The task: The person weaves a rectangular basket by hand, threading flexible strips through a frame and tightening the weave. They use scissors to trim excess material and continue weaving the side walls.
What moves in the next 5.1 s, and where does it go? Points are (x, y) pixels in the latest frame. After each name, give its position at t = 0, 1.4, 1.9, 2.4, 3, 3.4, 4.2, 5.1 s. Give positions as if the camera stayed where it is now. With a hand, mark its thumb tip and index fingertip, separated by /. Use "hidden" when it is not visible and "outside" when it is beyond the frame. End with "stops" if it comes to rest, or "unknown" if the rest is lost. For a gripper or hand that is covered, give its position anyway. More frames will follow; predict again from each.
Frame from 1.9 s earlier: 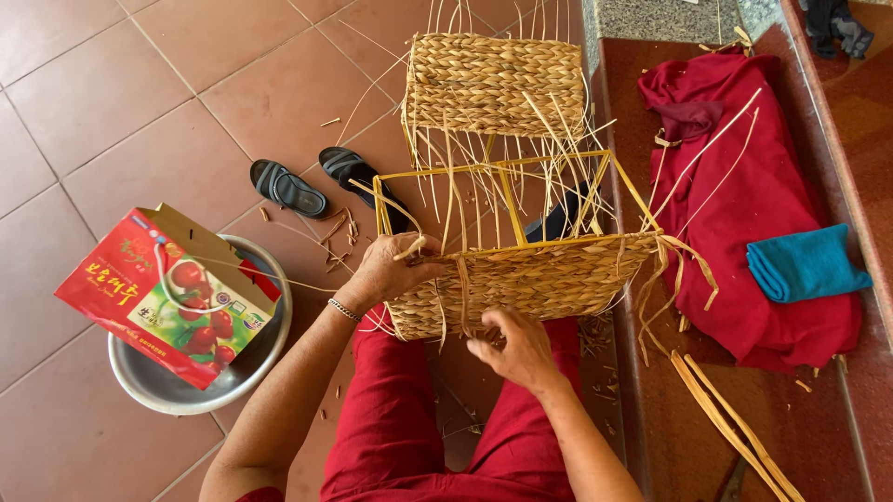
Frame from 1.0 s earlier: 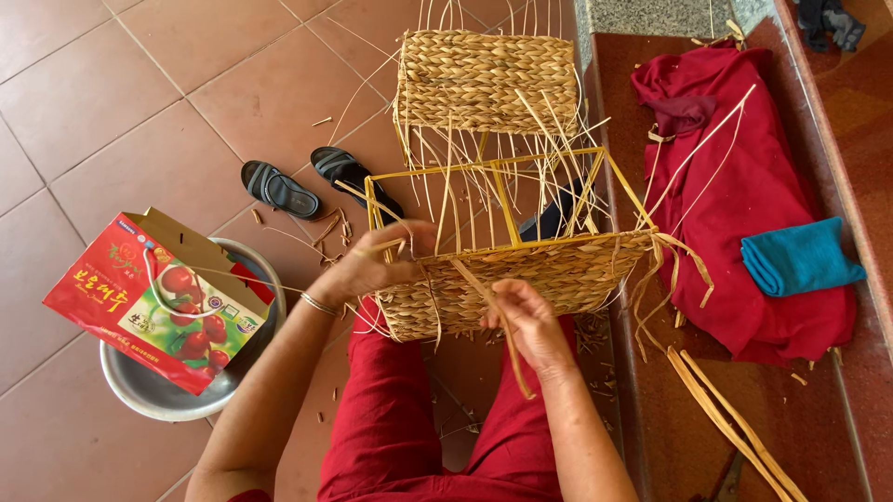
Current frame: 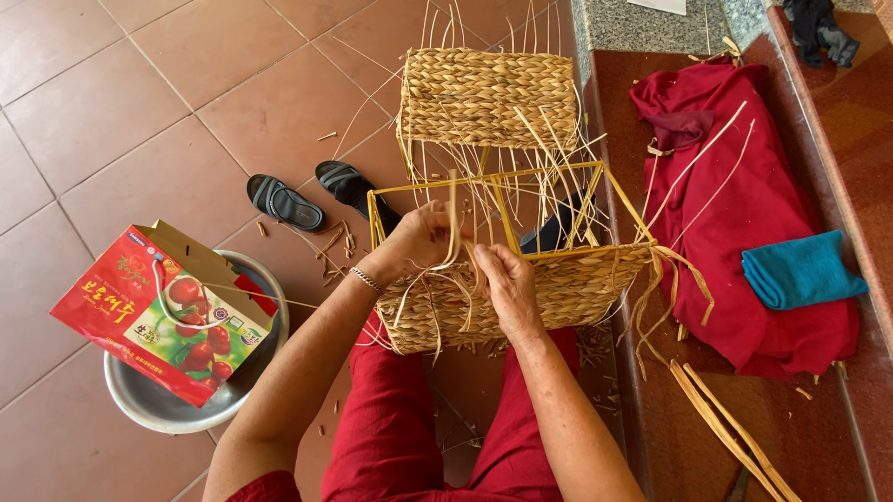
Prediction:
flat dried straw weaving strip: (453, 240) (456, 255) (466, 274) (481, 307) (477, 289) (473, 288) (519, 295) (475, 236)
left hand: (462, 247)/(467, 237) (458, 266)/(466, 252) (416, 239)/(434, 221) (432, 281)/(429, 267) (435, 280)/(428, 272) (434, 282)/(426, 277) (365, 202)/(412, 203) (459, 243)/(447, 228)
right hand: (483, 251)/(474, 269) (465, 284)/(474, 271) (472, 295)/(477, 295) (502, 342)/(504, 338) (476, 303)/(487, 296) (478, 291)/(486, 298) (538, 315)/(541, 303) (473, 242)/(487, 228)

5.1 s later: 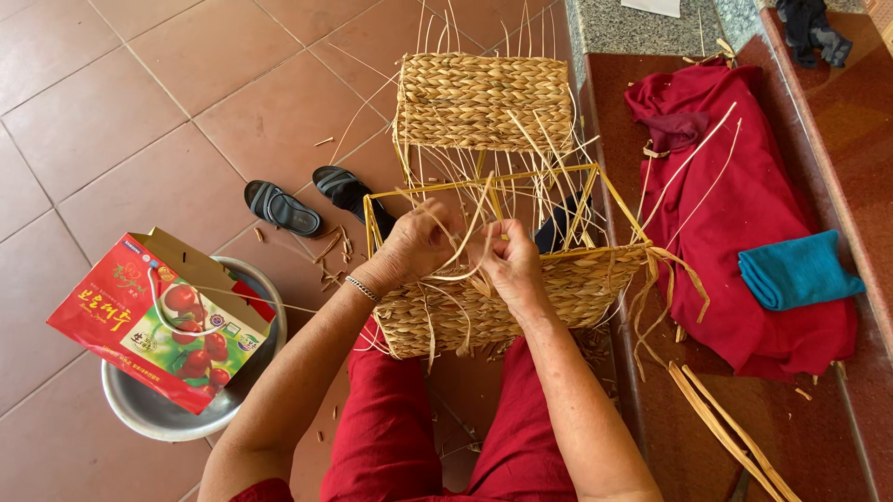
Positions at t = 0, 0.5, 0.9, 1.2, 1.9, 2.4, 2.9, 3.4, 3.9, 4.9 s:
flat dried straw weaving strip: (472, 240) (452, 240) (460, 253) (463, 254) (462, 255) (467, 263) (487, 296) (496, 307) (481, 280) (504, 308)
left hand: (456, 247)/(444, 232) (447, 228)/(444, 230) (463, 260)/(474, 253) (467, 266)/(477, 258) (452, 265)/(474, 257) (456, 258)/(476, 232) (441, 254)/(444, 254) (411, 239)/(419, 246) (473, 270)/(469, 240) (455, 245)/(467, 241)
right hand: (469, 245)/(483, 232) (489, 280)/(493, 273) (484, 298)/(479, 274) (490, 300)/(479, 275) (484, 295)/(485, 276) (481, 289)/(488, 291) (506, 330)/(506, 320) (515, 345)/(525, 334) (478, 286)/(491, 298) (510, 304)/(498, 285)

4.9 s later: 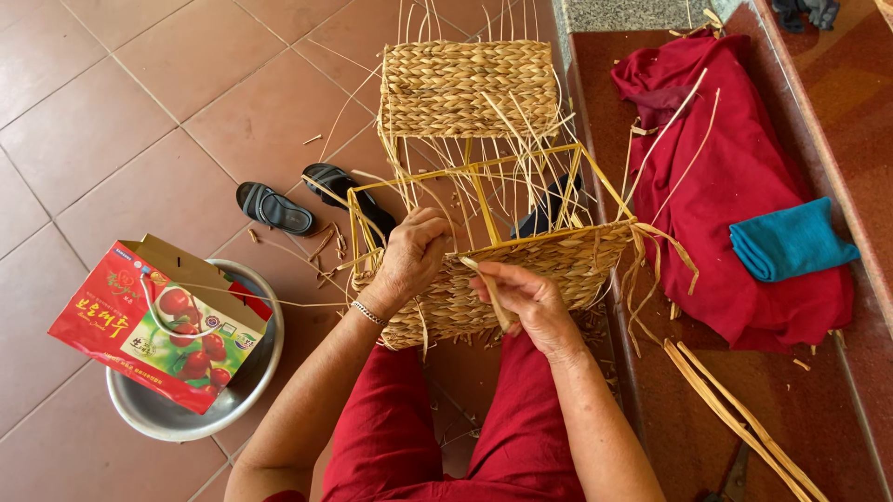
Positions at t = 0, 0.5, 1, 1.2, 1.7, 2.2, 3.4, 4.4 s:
flat dried straw weaving strip: (494, 294) (458, 236) (457, 235) (457, 238) (457, 238) (458, 240) (492, 285) (468, 239)
left hand: (442, 234)/(454, 229) (460, 236)/(463, 223) (455, 231)/(460, 217) (455, 245)/(457, 235) (458, 248)/(455, 243) (461, 250)/(470, 240) (465, 263)/(457, 260) (463, 253)/(463, 250)
right hand: (500, 290)/(487, 271) (480, 238)/(476, 259) (479, 276)/(474, 260) (480, 281)/(472, 259) (483, 284)/(470, 262) (465, 272)/(477, 264) (503, 306)/(506, 288) (483, 235)/(469, 240)

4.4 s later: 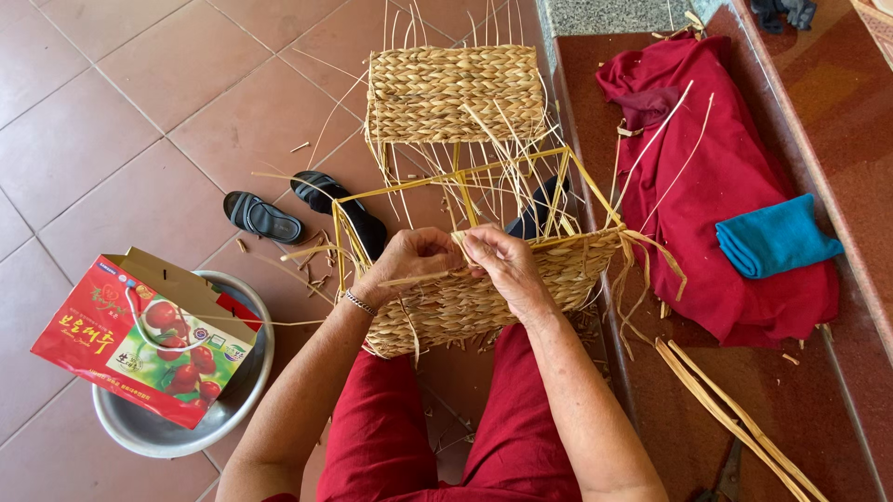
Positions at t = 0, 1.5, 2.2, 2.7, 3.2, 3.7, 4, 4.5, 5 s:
flat dried straw weaving strip: (458, 244) (455, 238) (453, 244) (453, 245) (464, 261) (499, 277) (491, 287) (472, 242) (449, 242)
left hand: (453, 258)/(453, 255) (459, 227)/(465, 226) (463, 255)/(470, 243) (466, 252)/(470, 246) (449, 253)/(468, 228) (459, 239)/(451, 240) (456, 242)/(456, 243) (468, 260)/(472, 247) (466, 229)/(463, 223)
right hand: (472, 239)/(459, 245) (484, 281)/(474, 258) (485, 287)/(471, 261) (470, 279)/(478, 266) (480, 266)/(487, 273) (527, 289)/(532, 291) (514, 312)/(516, 313) (484, 230)/(485, 233) (490, 279)/(489, 267)

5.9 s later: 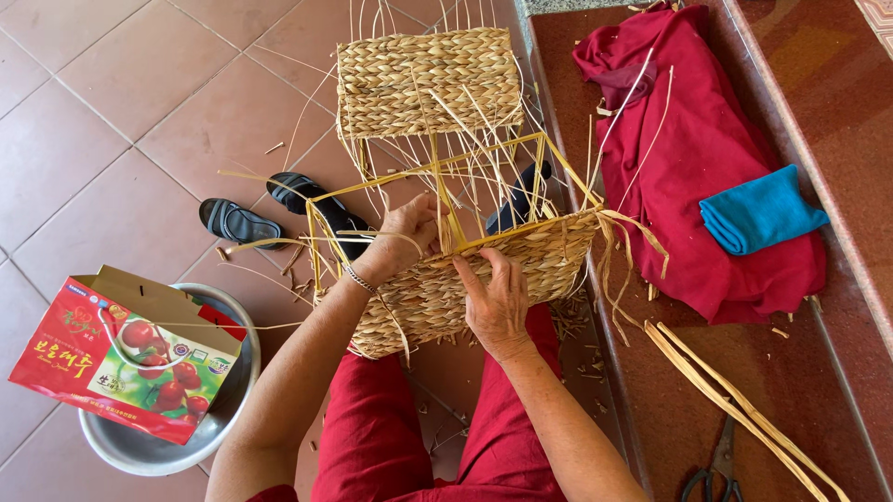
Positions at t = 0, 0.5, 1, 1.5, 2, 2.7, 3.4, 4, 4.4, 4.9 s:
flat dried straw weaving strip: (441, 231) (446, 239) (446, 243) (454, 249) (480, 269) (475, 236) (461, 236) (456, 241) (472, 221) (480, 235)
left hand: (438, 224)/(445, 211) (449, 243)/(453, 234) (448, 247)/(454, 236) (430, 238)/(442, 210) (443, 267)/(440, 238) (417, 228)/(431, 211) (465, 226)/(467, 223) (459, 233)/(472, 217) (462, 227)/(466, 222) (462, 235)/(468, 232)
right hand: (475, 283)/(457, 256) (474, 283)/(456, 256) (452, 263)/(465, 259) (470, 260)/(471, 262) (514, 281)/(515, 280) (477, 241)/(480, 243) (465, 251)/(479, 235) (482, 275)/(474, 249) stops

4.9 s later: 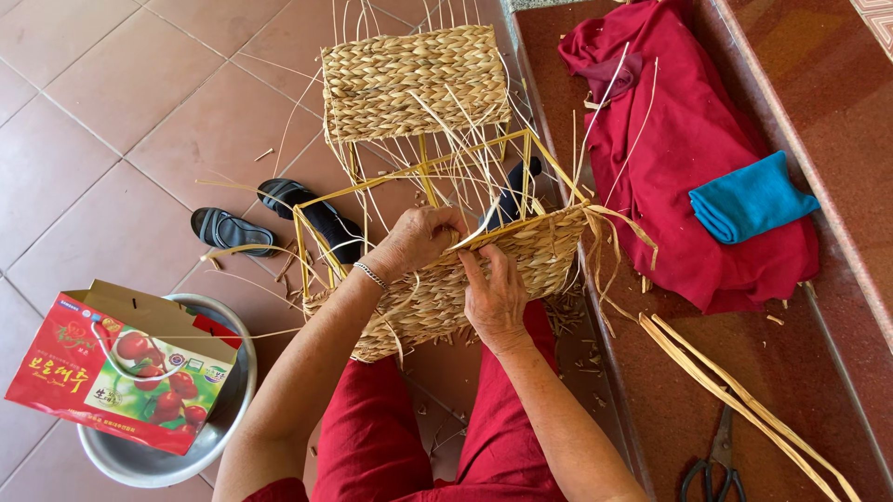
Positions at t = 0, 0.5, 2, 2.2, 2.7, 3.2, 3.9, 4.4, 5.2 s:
flat dried straw weaving strip: (472, 234) (452, 241) (456, 251) (459, 255) (464, 273) (454, 235) (461, 297) (454, 235) (454, 245)
left hand: (453, 235)/(459, 231) (458, 238)/(462, 229) (456, 269)/(459, 249) (455, 270)/(456, 254) (467, 249)/(469, 236) (457, 237)/(450, 217) (451, 228)/(462, 231) (457, 234)/(456, 230) (451, 242)/(455, 237)
right hand: (480, 278)/(465, 249) (476, 278)/(466, 254) (477, 261)/(476, 274) (481, 260)/(479, 272) (474, 237)/(475, 251) (474, 258)/(480, 258) (463, 254)/(475, 262) (463, 254)/(474, 261) (460, 255)/(471, 256)

